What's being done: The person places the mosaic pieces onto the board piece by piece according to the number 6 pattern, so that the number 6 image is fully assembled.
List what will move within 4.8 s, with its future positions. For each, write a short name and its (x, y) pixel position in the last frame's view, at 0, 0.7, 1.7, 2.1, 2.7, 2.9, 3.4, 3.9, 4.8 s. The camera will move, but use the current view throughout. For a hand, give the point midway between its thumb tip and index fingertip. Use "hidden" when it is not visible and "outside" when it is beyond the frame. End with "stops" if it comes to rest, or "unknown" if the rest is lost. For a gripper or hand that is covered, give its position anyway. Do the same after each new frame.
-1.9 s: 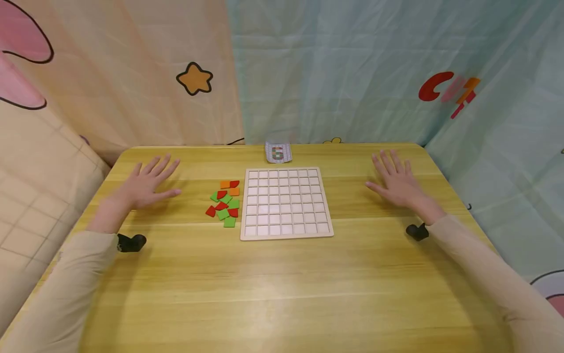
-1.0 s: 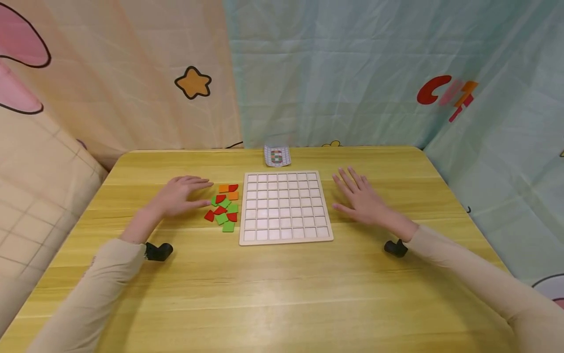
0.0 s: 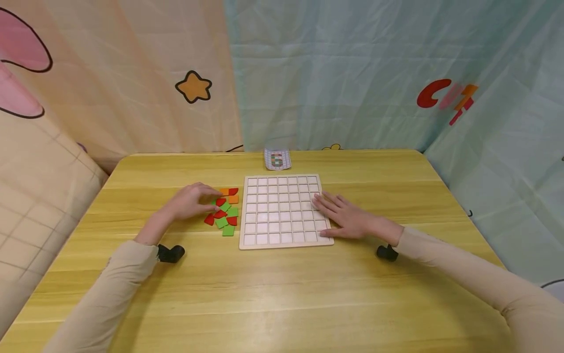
red quarter-circle tile: (220, 202) (220, 202) (220, 202) (222, 201) (235, 194) (242, 194) (259, 191) (272, 187) (288, 188)
left hand: (216, 204) (216, 206) (217, 204) (220, 202) (234, 197) (241, 195) (258, 192) (272, 187) (289, 188)

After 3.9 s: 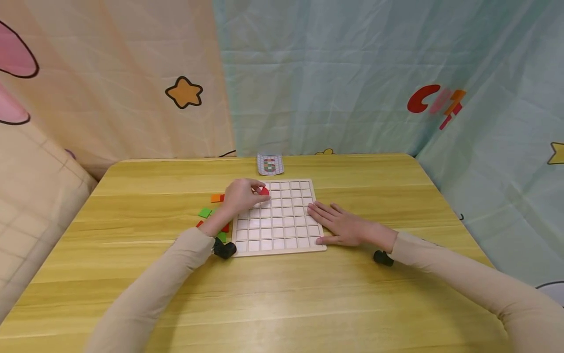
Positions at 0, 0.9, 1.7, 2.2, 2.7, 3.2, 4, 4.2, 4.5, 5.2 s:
red quarter-circle tile: (264, 192) (280, 192) (285, 194) stops
left hand: (264, 192) (281, 193) (282, 194) (282, 193) (283, 194) (275, 192) (238, 193) (228, 193) (215, 193) (211, 198)

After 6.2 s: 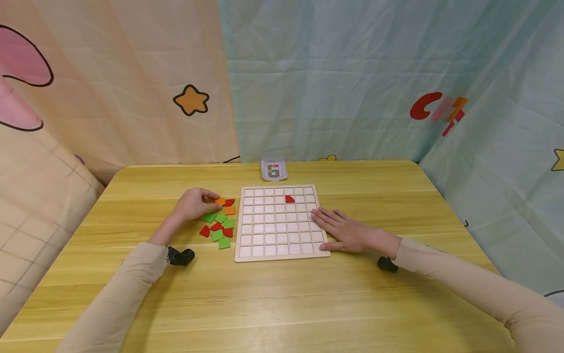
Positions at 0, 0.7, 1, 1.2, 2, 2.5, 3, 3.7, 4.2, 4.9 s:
orange square tile: (220, 201) (239, 198) (251, 197) (260, 197) (276, 198) stops
left hand: (216, 203) (235, 200) (248, 199) (256, 199) (274, 198) (277, 198) (278, 199) (253, 192) (232, 195) (225, 201)

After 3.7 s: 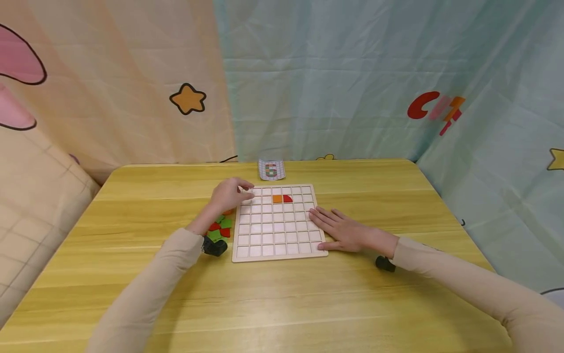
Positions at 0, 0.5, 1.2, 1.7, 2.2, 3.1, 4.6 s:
red quarter-circle tile: hidden hidden (226, 201) (226, 201) (224, 199) (224, 198) (246, 195)
left hand: (250, 192) (230, 195) (223, 201) (222, 198) (222, 201) (221, 200) (244, 197)

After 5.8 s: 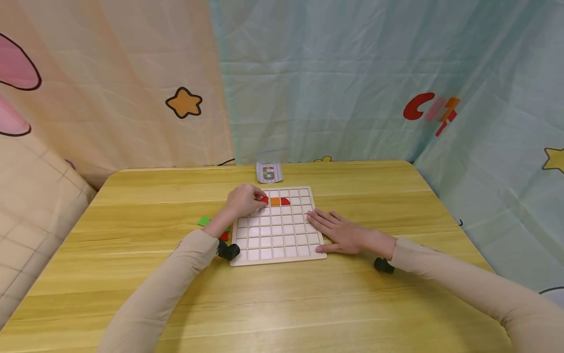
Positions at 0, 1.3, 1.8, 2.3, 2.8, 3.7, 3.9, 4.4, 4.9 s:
left hand: (263, 201) (256, 200) (236, 200) (218, 206) (204, 215) (200, 221) (200, 222) (200, 223) (208, 217)

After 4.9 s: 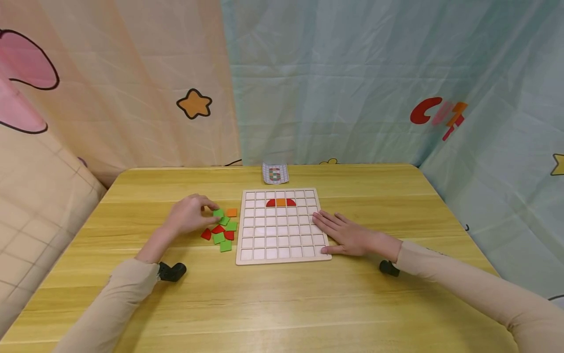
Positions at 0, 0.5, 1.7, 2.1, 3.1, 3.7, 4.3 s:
green square tile: (219, 214) (237, 211) (270, 211) stops
left hand: (215, 216) (235, 214) (268, 213) (270, 212) (266, 211) (235, 209) (229, 213)

